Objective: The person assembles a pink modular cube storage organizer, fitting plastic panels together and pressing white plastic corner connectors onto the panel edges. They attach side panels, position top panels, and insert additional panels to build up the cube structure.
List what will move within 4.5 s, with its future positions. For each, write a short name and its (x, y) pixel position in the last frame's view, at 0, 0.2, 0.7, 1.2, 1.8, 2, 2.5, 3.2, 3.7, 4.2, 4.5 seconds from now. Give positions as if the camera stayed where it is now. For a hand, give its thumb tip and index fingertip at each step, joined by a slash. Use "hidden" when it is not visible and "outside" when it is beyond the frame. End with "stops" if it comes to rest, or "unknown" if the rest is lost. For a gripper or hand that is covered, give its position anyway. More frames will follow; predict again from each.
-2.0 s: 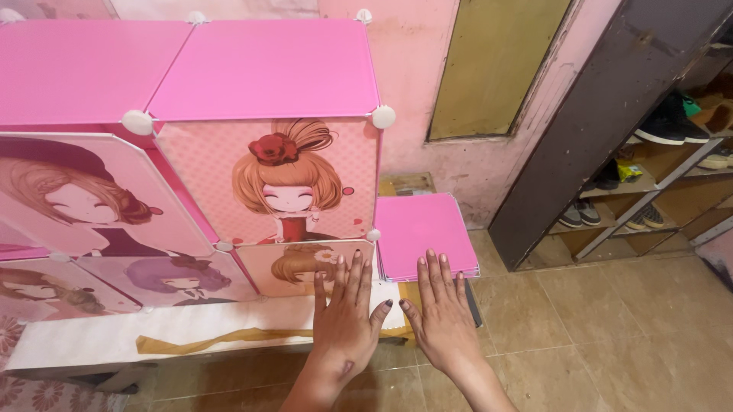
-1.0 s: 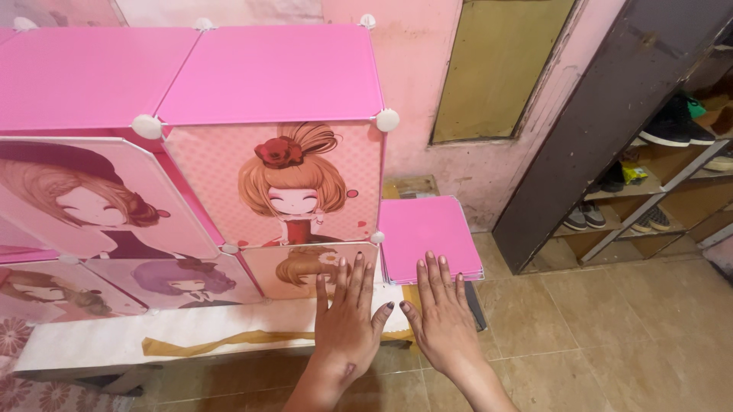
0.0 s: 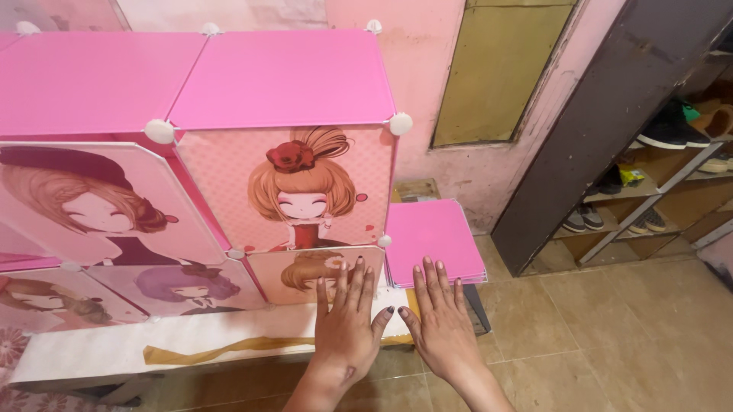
left hand: (389, 310)/(368, 268) (388, 310)/(367, 267) (386, 309)/(367, 267) (380, 300)/(371, 264) (381, 211)/(380, 184) (379, 157)/(384, 128) (377, 132)/(387, 105) (374, 116)/(381, 99) (369, 115)/(376, 102) (373, 114)/(380, 98) (376, 113)/(382, 99)
right hand: (403, 308)/(421, 265) (400, 307)/(418, 265) (397, 306)/(412, 264) (396, 295)/(412, 255) (412, 216)/(420, 189) (426, 178)/(431, 152) (414, 149)/(426, 113) (392, 132)/(407, 115) (393, 134)/(405, 122) stops

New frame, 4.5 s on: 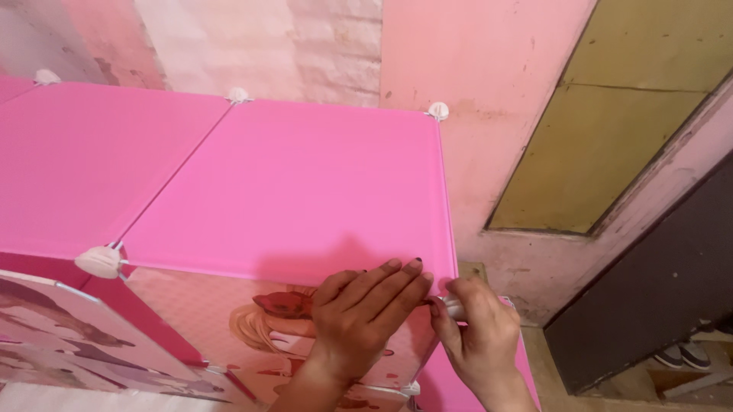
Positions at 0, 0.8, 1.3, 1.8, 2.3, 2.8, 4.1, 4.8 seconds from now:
white round corner connector: (454, 308) (456, 306) (456, 305) (459, 309) (458, 318) (467, 309) (460, 315) (478, 330)
left hand: (410, 291)/(422, 272) (414, 290)/(425, 274) (409, 289)/(420, 271) (408, 293)/(422, 274) (410, 294)/(421, 277) (405, 292)/(419, 277) (405, 291)/(416, 272) (414, 305)/(428, 291)
right hand: (431, 298)/(449, 285) (438, 289)/(458, 288) (431, 300)/(455, 286) (432, 310)/(466, 308) (431, 327)/(465, 310) (443, 302)/(464, 309) (442, 315)/(474, 297) (472, 330)/(466, 317)

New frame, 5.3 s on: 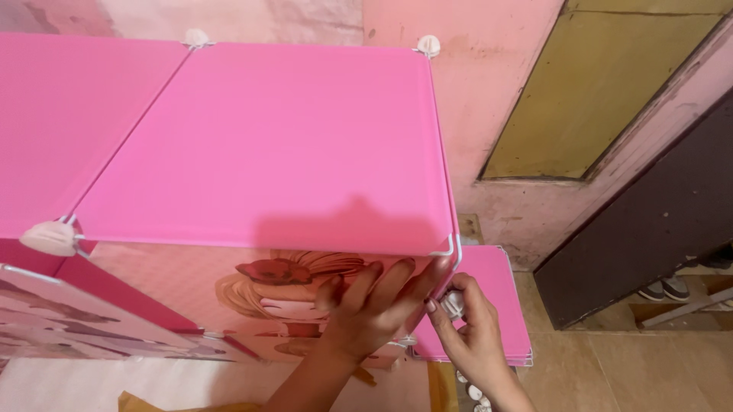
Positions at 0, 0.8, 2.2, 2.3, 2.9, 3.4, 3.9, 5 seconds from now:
pink door panel with red-rose girl picture: (292, 298) (294, 302) (216, 322) (202, 328) (179, 335) (161, 329) stops
left hand: (425, 280)/(435, 262) (433, 283)/(446, 283) (66, 244)/(43, 220) (63, 248)/(41, 221) (56, 247)/(44, 215) (67, 243)/(52, 218) (98, 259)/(71, 256) (144, 258)/(147, 243)
right hand: (430, 304)/(440, 288) (433, 321)/(445, 291) (224, 265)/(188, 237) (215, 267)/(183, 240) (181, 264)/(136, 243) (186, 257)/(147, 238) (186, 260)/(136, 241) (171, 253)/(130, 241)

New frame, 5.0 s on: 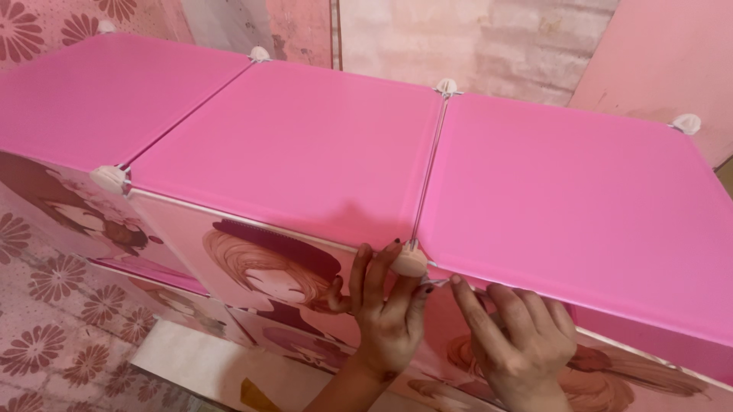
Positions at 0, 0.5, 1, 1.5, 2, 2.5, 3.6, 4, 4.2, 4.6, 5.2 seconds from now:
pink door panel with red-rose girl picture: (481, 364) (484, 363) (483, 359) (482, 361) (482, 363) (479, 369) (477, 369) (478, 367) (480, 370) (483, 370) (493, 379)
left hand: (426, 285)/(419, 270) (428, 291)/(420, 271) (409, 312)/(402, 302) (405, 311)/(403, 299) (399, 315)/(403, 297) (401, 316)/(402, 298) (409, 314)/(406, 296) (417, 303)/(410, 283) (420, 298)/(416, 288) (420, 297)/(417, 287) (431, 301)/(424, 291)
right hand: (478, 292)/(458, 274) (476, 298)/(468, 277) (479, 290)/(460, 273) (501, 294)/(449, 269) (477, 298)/(444, 265) (460, 292)/(423, 271) (470, 302)/(428, 273) (471, 305)/(432, 274) (468, 302)/(432, 275) (472, 306)/(430, 276) (471, 295)/(443, 272)

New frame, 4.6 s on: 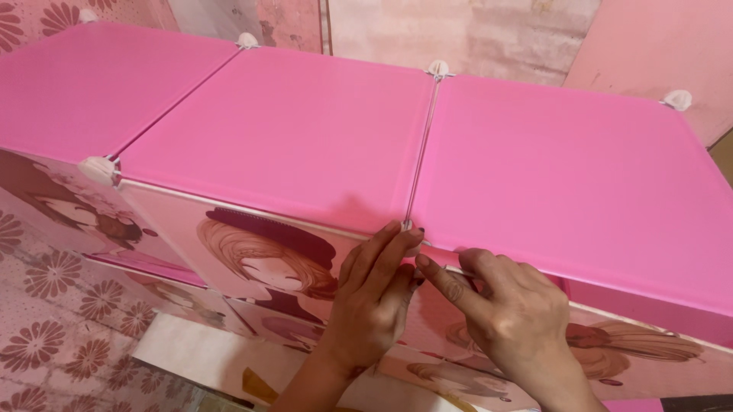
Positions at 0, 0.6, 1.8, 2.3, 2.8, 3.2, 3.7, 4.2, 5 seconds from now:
pink door panel with red-rose girl picture: (479, 346) (488, 345) (628, 371) outside outside (663, 355) (643, 345) (632, 354) (632, 354)
left hand: (415, 276)/(411, 267) (426, 279)/(418, 270) (478, 332)/(475, 325) outside (623, 353)/(634, 315) (569, 329)/(552, 307) (557, 333)/(544, 310) outside/(577, 408) outside/(605, 390)
right hand: (467, 283)/(424, 254) (465, 272)/(436, 249) (647, 411)/(648, 401) outside outside (701, 403)/(694, 402) (672, 399)/(674, 396) outside (586, 411)/(581, 399)

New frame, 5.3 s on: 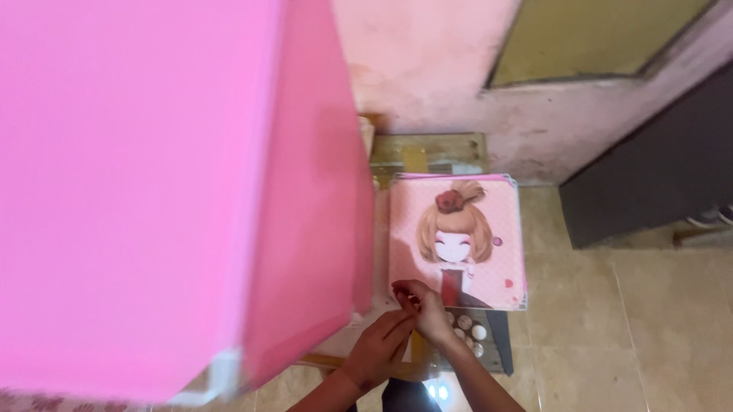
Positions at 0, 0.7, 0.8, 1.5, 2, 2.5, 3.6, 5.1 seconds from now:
left hand: (407, 337)/(413, 319) (337, 333)/(337, 320) (337, 334)/(337, 320) (342, 341)/(341, 320) (344, 343)/(337, 322) (344, 343)/(348, 326) (349, 341)/(352, 326) outside/(217, 382)
right hand: (402, 296)/(398, 288) (350, 333)/(354, 316) (349, 328)/(355, 313) (357, 314)/(362, 310) (347, 326)/(357, 322) (353, 319)/(367, 331) (345, 322)/(356, 322) (310, 325)/(349, 309)

